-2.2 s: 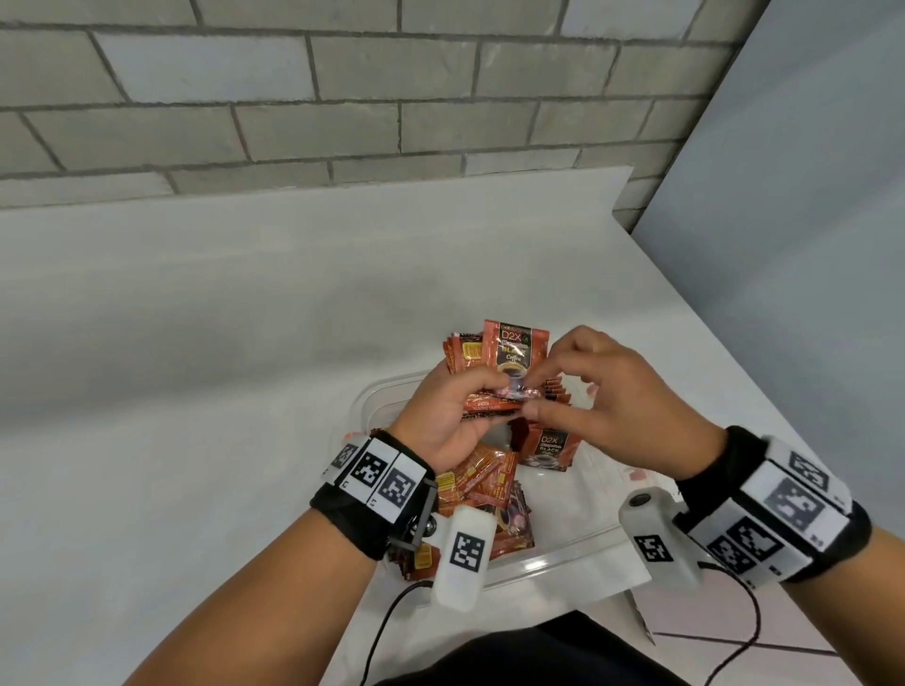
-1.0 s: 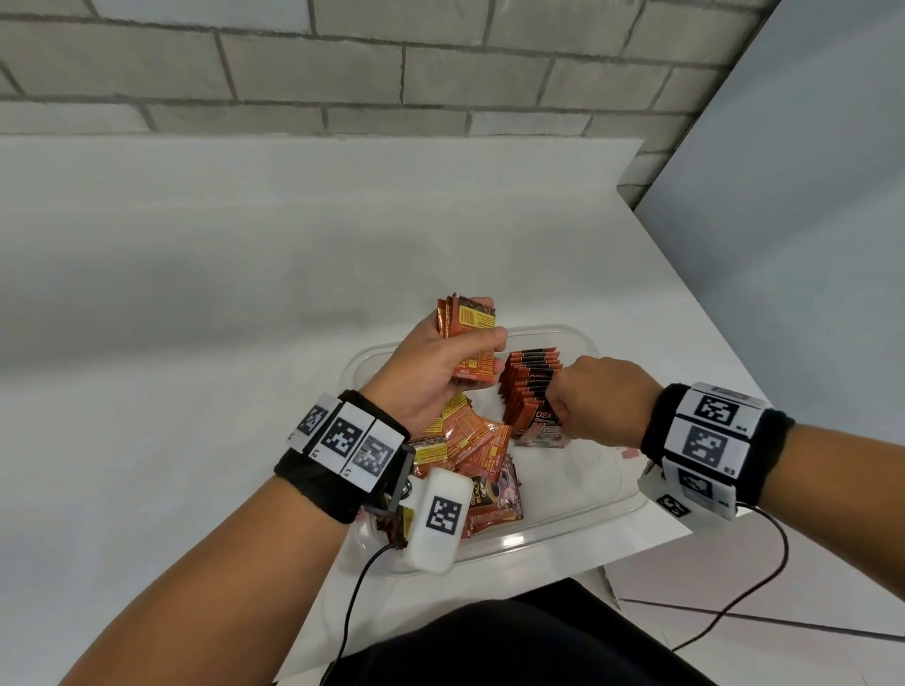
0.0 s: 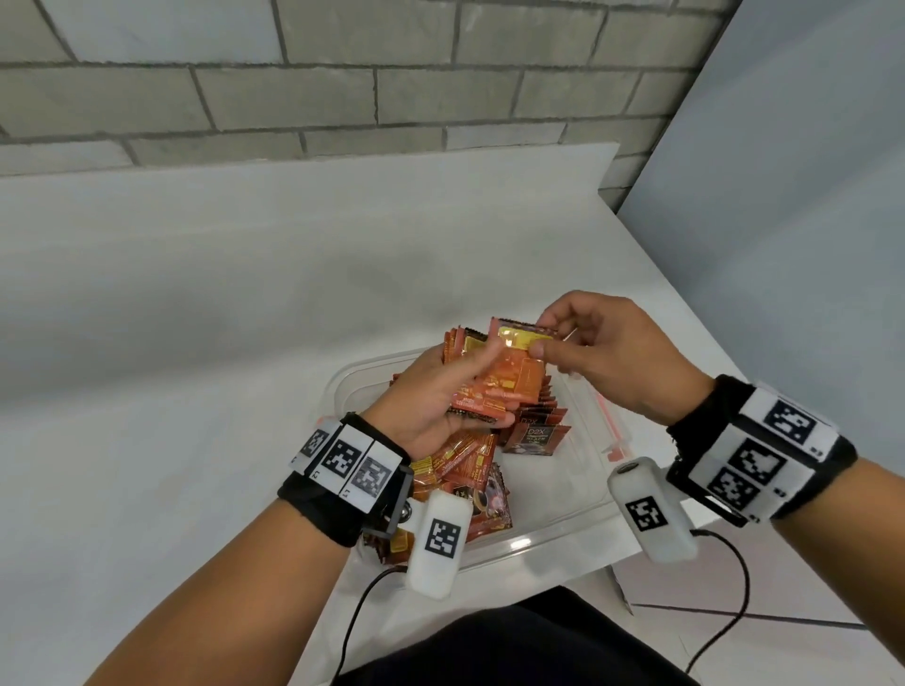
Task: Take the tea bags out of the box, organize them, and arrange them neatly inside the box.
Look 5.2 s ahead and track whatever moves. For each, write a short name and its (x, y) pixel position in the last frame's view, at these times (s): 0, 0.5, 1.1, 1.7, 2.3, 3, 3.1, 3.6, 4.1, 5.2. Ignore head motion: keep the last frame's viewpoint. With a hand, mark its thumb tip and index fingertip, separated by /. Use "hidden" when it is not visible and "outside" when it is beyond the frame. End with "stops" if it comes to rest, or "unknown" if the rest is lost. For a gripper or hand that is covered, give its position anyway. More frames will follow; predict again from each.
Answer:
stack of orange sachets: (470, 368) (471, 363) (459, 364) (459, 362) (480, 379) (459, 352) (459, 352) (470, 367) (459, 359) (482, 374)
orange and black sachet: (516, 361) (519, 370) (538, 442) (530, 440) (539, 446) (539, 446) (539, 446) (539, 446) hidden hidden
orange and black sachet: hidden hidden hidden hidden hidden (509, 365) (508, 369) (535, 396) (537, 442) (540, 451)
left hand: (505, 345)/(520, 356) (515, 378)/(520, 353) (490, 349)/(488, 343) (490, 346)/(486, 340) (498, 377)/(505, 361) (501, 352)/(509, 340) (501, 363)/(506, 341) (505, 348)/(506, 343) (486, 335)/(491, 333) (499, 365)/(508, 357)
right hand: (527, 344)/(535, 334) (531, 346)/(524, 307) (555, 441)/(551, 444) (554, 420)/(550, 431) (549, 379)/(549, 362) (515, 424)/(514, 396) (519, 397)/(512, 363) (552, 384)/(549, 373) (558, 439)/(564, 438) (539, 387)/(544, 371)

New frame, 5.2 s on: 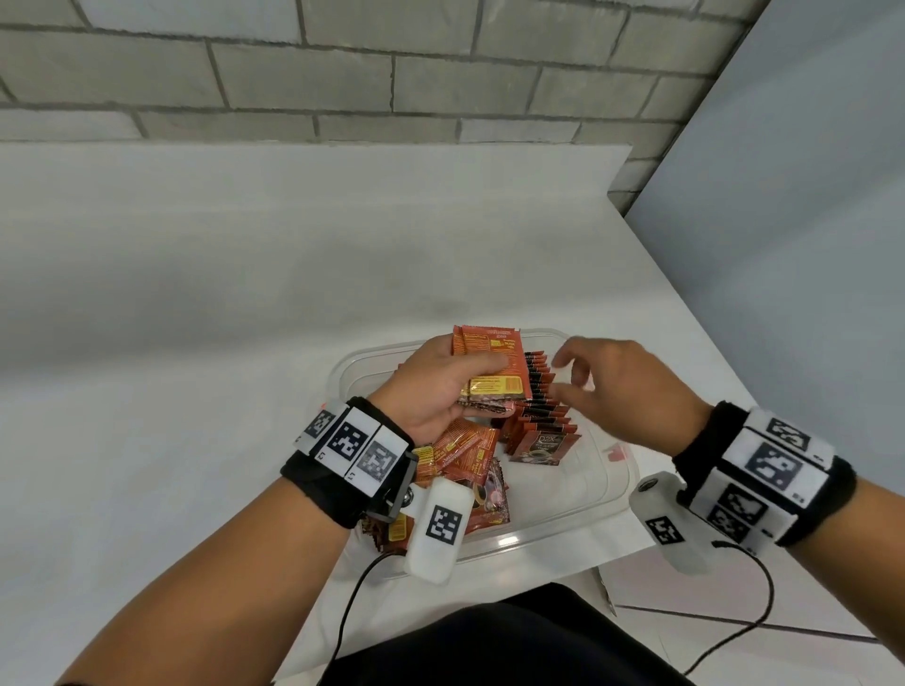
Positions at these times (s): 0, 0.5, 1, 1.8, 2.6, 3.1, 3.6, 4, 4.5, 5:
stack of orange sachets: (489, 368) (475, 366) (453, 338) (467, 353) (436, 344) (449, 354) (489, 378) (458, 351) (465, 340) (476, 342)
orange and black sachet: hidden (516, 365) (509, 366) (519, 358) (541, 448) (541, 449) (547, 455) stops
orange and black sachet: hidden hidden hidden hidden hidden hidden (514, 384) (507, 378) (514, 378) (538, 375)
left hand: (507, 359)/(515, 352) (520, 351)/(529, 351) (491, 347)/(490, 323) (510, 384)/(518, 347) (459, 321)/(463, 310) (471, 332)/(478, 328) (522, 374)/(527, 348) (497, 332)/(499, 331) (500, 348)/(502, 319) (512, 363)/(512, 323)
right hand: (545, 384)/(550, 368) (532, 359)/(537, 346) (522, 393)/(527, 361) (551, 349)/(546, 340) (560, 433)/(563, 438) (553, 436)/(561, 429) (541, 363)/(538, 328) (538, 400)/(548, 386) (532, 394)/(537, 370) (562, 370)/(559, 357)

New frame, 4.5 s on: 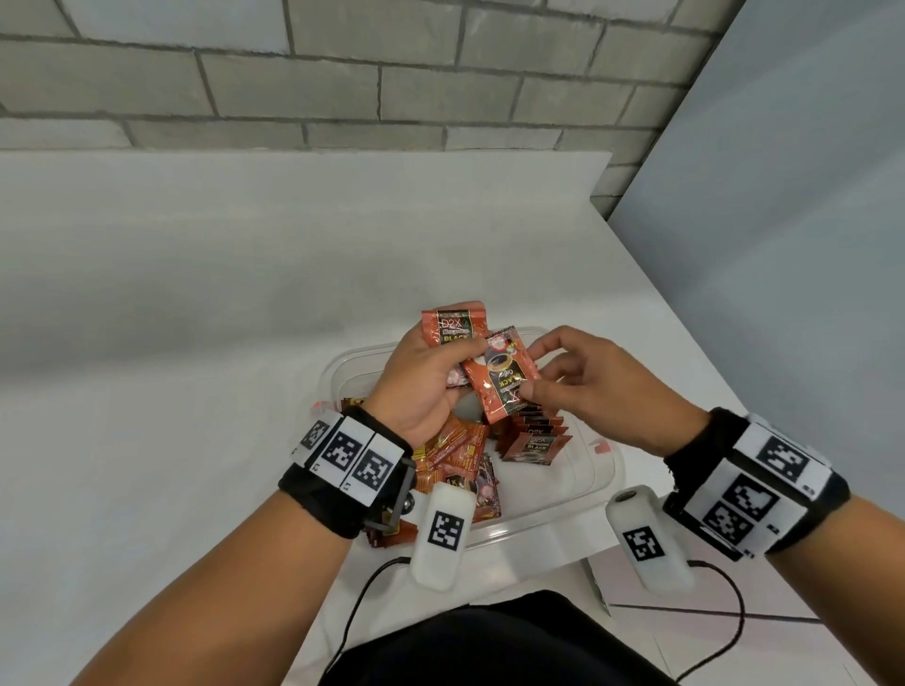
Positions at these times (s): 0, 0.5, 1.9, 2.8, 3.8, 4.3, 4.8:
stack of orange sachets: (454, 337) (465, 339) (455, 348) (553, 456) (537, 456) (537, 456) hidden
orange and black sachet: (502, 373) (525, 369) (530, 448) hidden hidden hidden hidden
left hand: (488, 344)/(489, 316) (499, 359)/(499, 320) (466, 343)/(476, 333) (508, 348)/(513, 362) (529, 370)/(533, 380) (476, 338)/(477, 338) (362, 340)/(366, 338)
right hand: (519, 388)/(524, 365) (548, 364)/(545, 351) (541, 436)/(556, 426) (573, 449)/(577, 446) (554, 431)/(560, 429) (548, 439)/(556, 419) (431, 456)/(435, 431)

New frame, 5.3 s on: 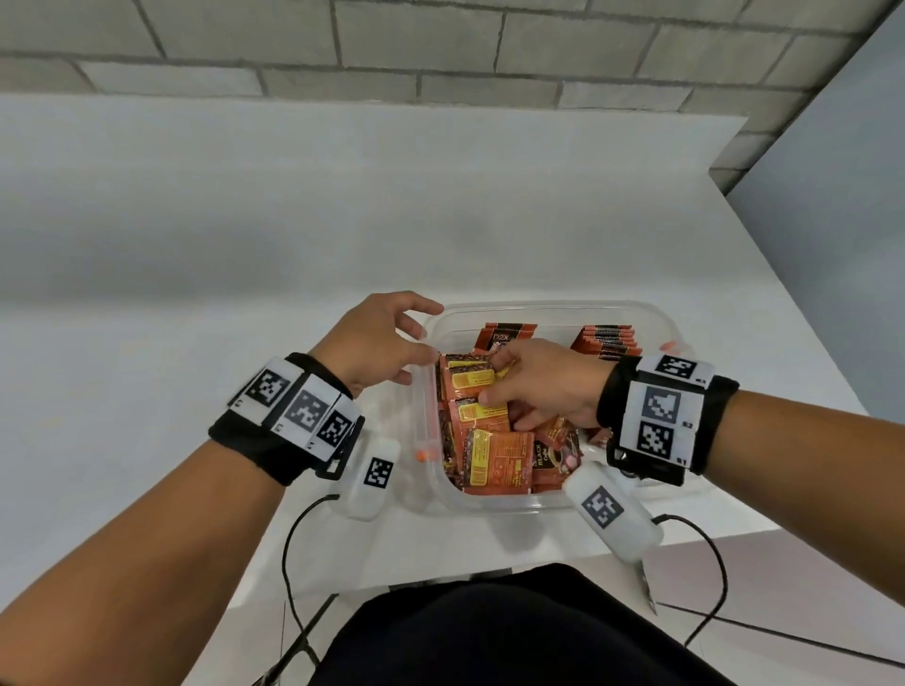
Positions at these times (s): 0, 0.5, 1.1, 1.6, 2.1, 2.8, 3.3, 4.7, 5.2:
bunch of orange sachets: (478, 403) (474, 402) (514, 336) (557, 447) (556, 451) (526, 448) (571, 357) (594, 303) (587, 305)
left hand: (440, 353)/(448, 307) (440, 354)/(446, 307) (440, 354)/(446, 308) (442, 355)/(446, 309) (442, 355)/(446, 309) (442, 353)/(445, 308) (552, 281)/(530, 249) (584, 314)/(584, 285) (570, 302)/(566, 291)
right hand: (475, 403)/(486, 367) (466, 424)/(459, 380) (523, 323)/(523, 321) (547, 419)/(539, 407) (542, 441)/(520, 406) (517, 436)/(495, 400) (565, 351)/(537, 319) (637, 294)/(641, 271) (643, 295)/(641, 263)

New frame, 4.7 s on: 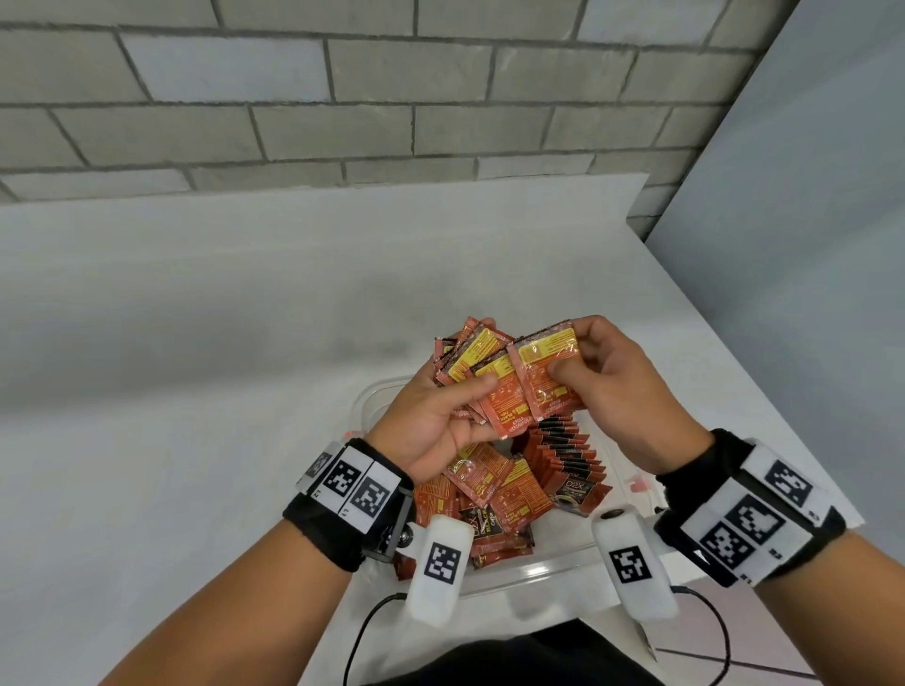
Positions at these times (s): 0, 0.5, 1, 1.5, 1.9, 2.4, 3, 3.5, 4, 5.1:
bunch of orange sachets: (506, 372) (500, 375) (505, 375) (507, 374) (507, 374) (510, 378) (522, 368) (519, 394) (519, 384) (481, 378)
left hand: (498, 384)/(501, 352) (482, 375)/(483, 360) (497, 386)/(483, 363) (480, 365)/(498, 364) (502, 381)/(505, 355) (491, 380)/(497, 364) (520, 343)/(520, 330) (530, 368)/(547, 372) (541, 377)/(554, 369) (528, 384)/(536, 373)
right hand: (546, 359)/(545, 339) (552, 359)/(545, 331) (556, 360)/(544, 347) (555, 364)/(543, 340) (547, 369)/(530, 354) (553, 376)/(535, 357) (536, 362)/(515, 340) (494, 470)/(480, 322) (489, 443)/(488, 319) (557, 372)/(552, 343)

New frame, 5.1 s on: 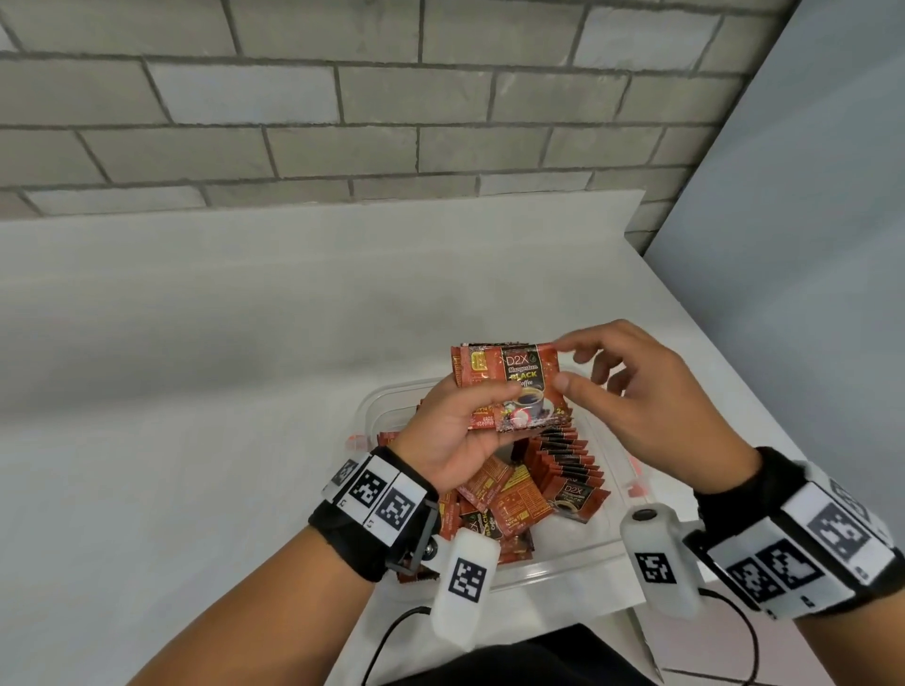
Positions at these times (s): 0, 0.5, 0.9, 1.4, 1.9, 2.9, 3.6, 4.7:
bunch of orange sachets: (481, 382) (483, 386) (490, 388) (493, 389) (495, 393) (504, 399) (479, 380) (493, 388)
orange and black sachet: (527, 385) (570, 471) (576, 505) (567, 503) (569, 497) (575, 503) (575, 503) hidden
orange and black sachet: hidden hidden hidden hidden hidden hidden (527, 391) (574, 507)
left hand: (526, 388)/(534, 378) (508, 375)/(517, 372) (518, 380)/(527, 377) (521, 383)/(530, 380) stops
right hand: (552, 376)/(548, 348) (587, 461)/(580, 448) (602, 496)/(603, 505) (590, 476)/(584, 482) (603, 493)/(592, 489) (566, 453)/(580, 442) (533, 445)/(535, 418) (589, 503)/(585, 499)

